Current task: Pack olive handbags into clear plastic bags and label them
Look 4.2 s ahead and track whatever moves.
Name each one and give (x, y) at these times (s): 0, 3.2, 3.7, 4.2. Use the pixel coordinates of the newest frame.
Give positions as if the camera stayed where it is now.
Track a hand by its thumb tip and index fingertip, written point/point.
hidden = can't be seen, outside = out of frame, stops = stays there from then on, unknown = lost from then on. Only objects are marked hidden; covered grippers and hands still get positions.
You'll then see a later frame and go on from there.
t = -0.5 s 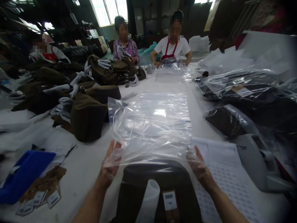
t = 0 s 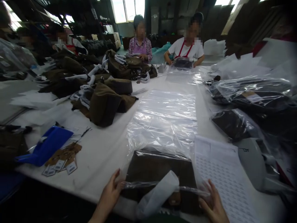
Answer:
olive handbag: (160, 183) (167, 188) (167, 182) (169, 164)
clear plastic bag: (161, 158) (172, 182) (175, 172) (170, 154)
left hand: (124, 179)/(123, 168) (64, 147)/(82, 149) (82, 120)/(81, 121) (94, 136)/(105, 110)

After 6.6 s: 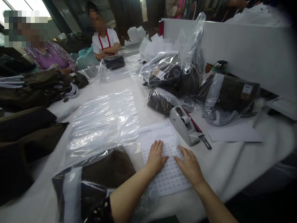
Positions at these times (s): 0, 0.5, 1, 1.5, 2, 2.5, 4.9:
sheet of small labels: (166, 164) (168, 162) (160, 156) (158, 154) outside stops
small white sticker: hidden hidden hidden hidden (137, 175) (47, 211) hidden
left hand: (167, 158)/(164, 142) (167, 155)/(166, 147) (169, 158)/(167, 159) (162, 158)/(164, 160) (133, 182)/(134, 175) outside unknown
right hand: (177, 156)/(178, 146) (175, 148)/(174, 149) (169, 160)/(170, 165) (170, 156)/(169, 155) (136, 180)/(137, 174) (37, 219)/(58, 213) unknown

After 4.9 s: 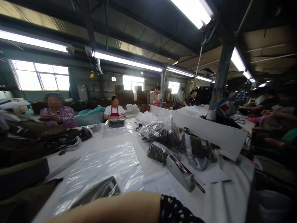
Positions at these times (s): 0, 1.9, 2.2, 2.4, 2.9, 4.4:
olive handbag: (95, 192) hidden hidden hidden outside outside
clear plastic bag: (97, 190) hidden hidden hidden (120, 218) outside

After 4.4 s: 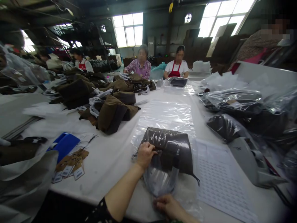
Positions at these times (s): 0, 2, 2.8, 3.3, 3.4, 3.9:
olive handbag: (167, 152) (170, 150) (169, 149) (169, 149) (169, 149) (168, 162)
clear plastic bag: (167, 164) (170, 164) (170, 163) (169, 161) (170, 167) (166, 174)
left hand: (156, 151)/(154, 151) (160, 159)/(153, 152) (162, 218)/(170, 201) (159, 210)/(160, 204) (155, 208)/(158, 207) (145, 198)/(147, 208)
right hand: (157, 207)/(154, 208) (153, 153)/(155, 150) (199, 194)/(193, 194) (195, 196)/(187, 192) (195, 198)/(188, 195) (173, 193)/(175, 194)

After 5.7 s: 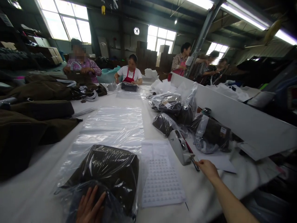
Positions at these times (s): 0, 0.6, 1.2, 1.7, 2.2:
olive handbag: (107, 177) (103, 190) (98, 192) (99, 187) (92, 222)
clear plastic bag: (104, 181) (98, 202) (95, 205) (95, 197) (93, 214)
left hand: (99, 207)/(104, 195) (100, 213)/(105, 199) outside (45, 200)/(53, 197) (57, 188)/(56, 195)
right hand: (196, 165)/(202, 169) (93, 200)/(97, 198) (146, 172)/(131, 169) (134, 178)/(129, 179) (128, 180)/(128, 182)

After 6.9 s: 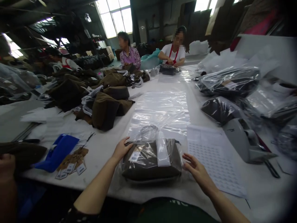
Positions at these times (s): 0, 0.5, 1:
left hand: (133, 144)/(130, 138) (213, 161)/(204, 154) unknown
right hand: (186, 163)/(185, 156) (247, 193)/(252, 185) (244, 171)/(245, 165)

